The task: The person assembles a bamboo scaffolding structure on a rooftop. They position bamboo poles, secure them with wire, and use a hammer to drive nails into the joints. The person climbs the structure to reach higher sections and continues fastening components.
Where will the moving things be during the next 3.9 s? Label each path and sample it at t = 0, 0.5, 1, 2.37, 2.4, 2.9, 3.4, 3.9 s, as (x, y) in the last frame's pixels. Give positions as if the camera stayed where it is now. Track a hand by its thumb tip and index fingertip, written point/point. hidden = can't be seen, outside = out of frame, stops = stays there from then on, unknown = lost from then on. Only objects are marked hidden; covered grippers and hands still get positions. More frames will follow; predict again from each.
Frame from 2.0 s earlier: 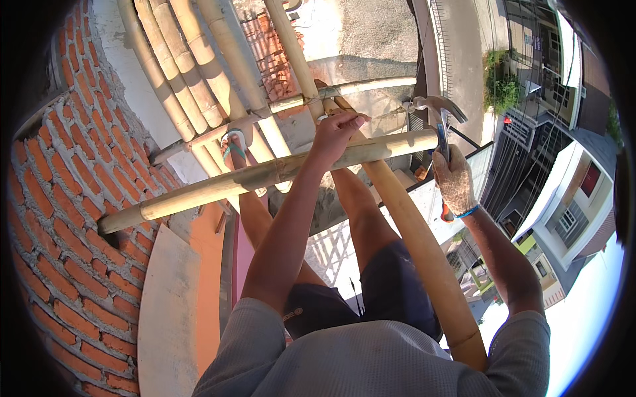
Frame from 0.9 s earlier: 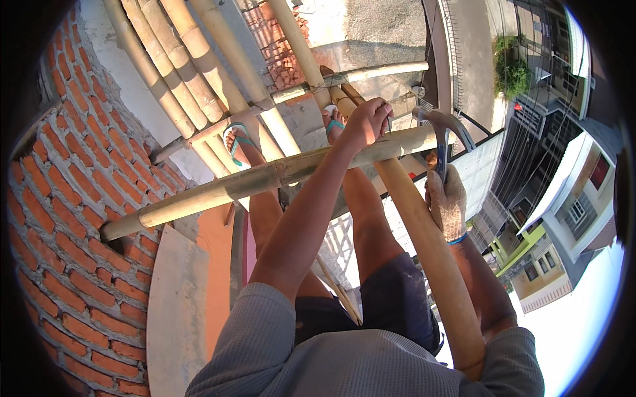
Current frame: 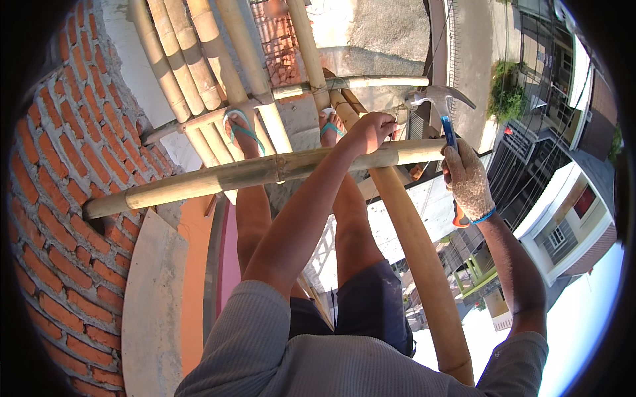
claw hammer with orange and blue handle: (452, 145) (465, 125) (452, 119) (448, 131) (444, 137) (465, 106) (460, 98) (464, 86)
left hand: (397, 126)/(393, 134) (398, 128)/(394, 134) (399, 126)/(394, 133) (366, 178)/(355, 151) (356, 184)/(345, 156) (339, 178)/(334, 155) stops
right hand: (446, 152)/(442, 157) (454, 126)/(458, 134) (445, 112)/(453, 130) (446, 126)/(452, 141) (443, 133)/(448, 148) (456, 100)/(460, 116) (448, 95)/(456, 110) (456, 84)/(461, 101)

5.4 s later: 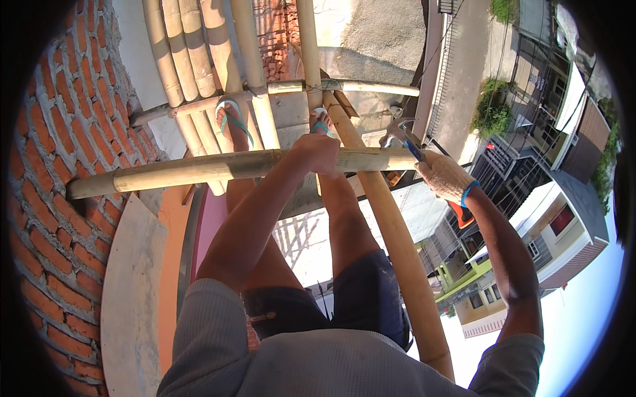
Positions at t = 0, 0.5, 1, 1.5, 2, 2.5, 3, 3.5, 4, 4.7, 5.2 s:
claw hammer with orange and blue handle: (425, 164) (437, 146) (456, 134) (423, 154) (441, 134) (440, 155) (414, 178) (405, 184) (402, 184) outside outside
left hand: (328, 175)/(323, 158) (328, 174)/(323, 158) (329, 175)/(327, 155) (332, 171)/(322, 158) (334, 176)/(325, 160) (273, 184)/(269, 145) (274, 168)/(263, 144) (271, 166)/(263, 142) (274, 169)/(263, 146) (158, 226)/(155, 219) (116, 183)/(110, 177)
right hand: (443, 132)/(444, 139) (433, 145)/(437, 159) (447, 131)/(447, 141) (413, 154)/(420, 165) (426, 141)/(430, 144) (432, 159)/(437, 160) (407, 184)/(408, 184) (400, 185)/(405, 189) (400, 186)/(406, 191) (170, 10)/(188, 14) outside

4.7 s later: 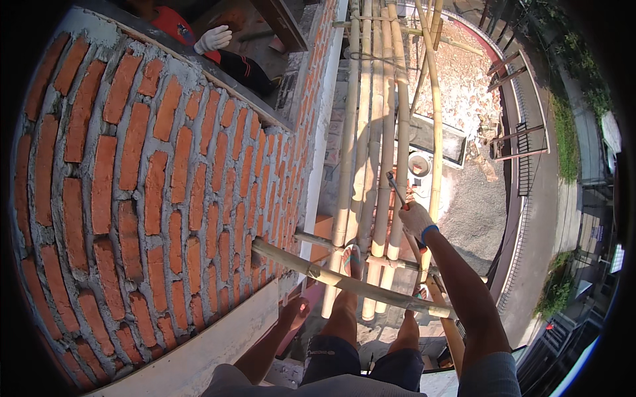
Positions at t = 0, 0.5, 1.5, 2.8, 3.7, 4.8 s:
claw hammer with orange and blue handle: (401, 198) (392, 173) (355, 274) (362, 274) (358, 273) (357, 269)
left hand: (308, 307)/(308, 303) (300, 267)/(298, 261) (305, 263)/(302, 258) (303, 275)/(302, 258) (297, 271)/(301, 258) (295, 277)/(301, 254)
right hand: (400, 212)/(403, 216) (395, 183)/(400, 192) (366, 298)/(372, 303) (364, 287)/(369, 291) (365, 288)/(371, 291) (356, 293)/(367, 288)

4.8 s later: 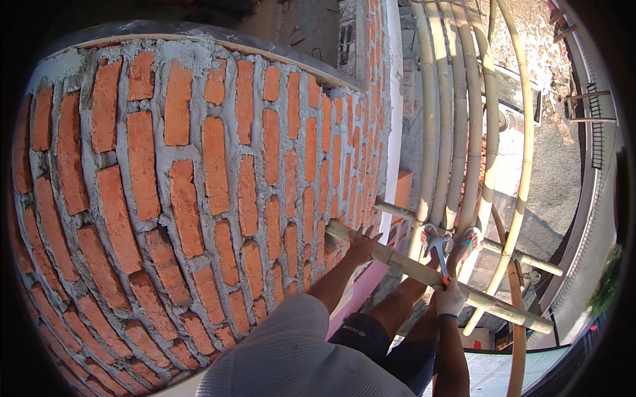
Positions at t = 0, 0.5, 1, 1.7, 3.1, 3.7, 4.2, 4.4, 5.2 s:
claw hammer with orange and blue handle: (443, 268) (445, 268) (440, 268) (442, 266) (462, 188) stops
left hand: (373, 261)/(381, 234) (369, 258)/(361, 255) (394, 253)/(396, 238) (387, 244)/(385, 240) (386, 249)/(383, 250) (390, 248)/(387, 249) (358, 313)/(356, 291) (353, 373)/(355, 350) (352, 350)/(353, 347)
right hand: (436, 287)/(449, 280) (437, 287)/(450, 279) (435, 286)/(447, 279) (438, 284)/(448, 284) (473, 202)/(478, 194) (456, 282)/(462, 282) (459, 274)/(463, 282) stops

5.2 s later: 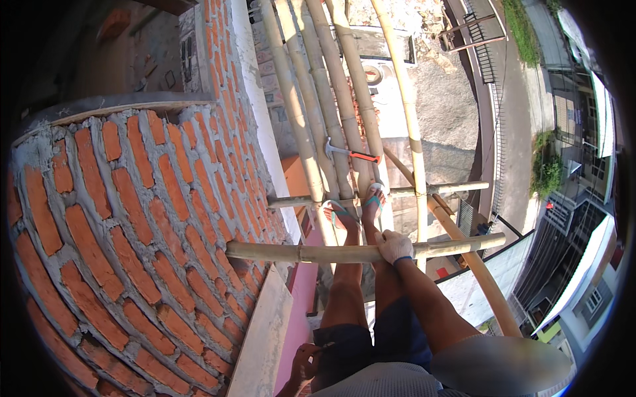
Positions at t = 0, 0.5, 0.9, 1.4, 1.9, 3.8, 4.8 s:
left hand: (319, 351)/(317, 348) (319, 364)/(326, 365) (324, 354)/(324, 348) unknown
right hand: (378, 234)/(386, 239) (379, 268)/(384, 262) (317, 396)/(331, 372) (325, 384)/(328, 372) (329, 382)/(321, 362) (365, 320)/(362, 310) (368, 284)/(368, 269)

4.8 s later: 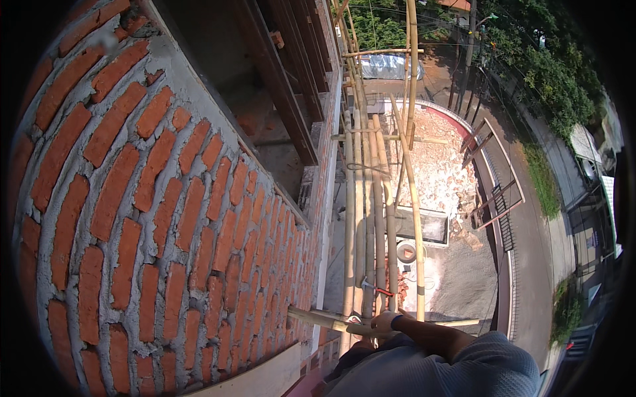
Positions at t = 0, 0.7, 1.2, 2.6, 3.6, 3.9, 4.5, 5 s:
small bundle of nails: hidden (327, 368) (323, 371) (358, 314) (352, 317) (349, 315) hidden hidden
steel nail: hidden hidden hidden (364, 304) (364, 318) (361, 321) (417, 309) (430, 316)
right hand: (373, 332)/(375, 329) (375, 316)/(375, 313) (372, 318)/(371, 315) (363, 308)/(365, 302) (366, 328)/(365, 323) (364, 324)/(365, 320) (421, 313)/(423, 315) (432, 321)/(435, 323)

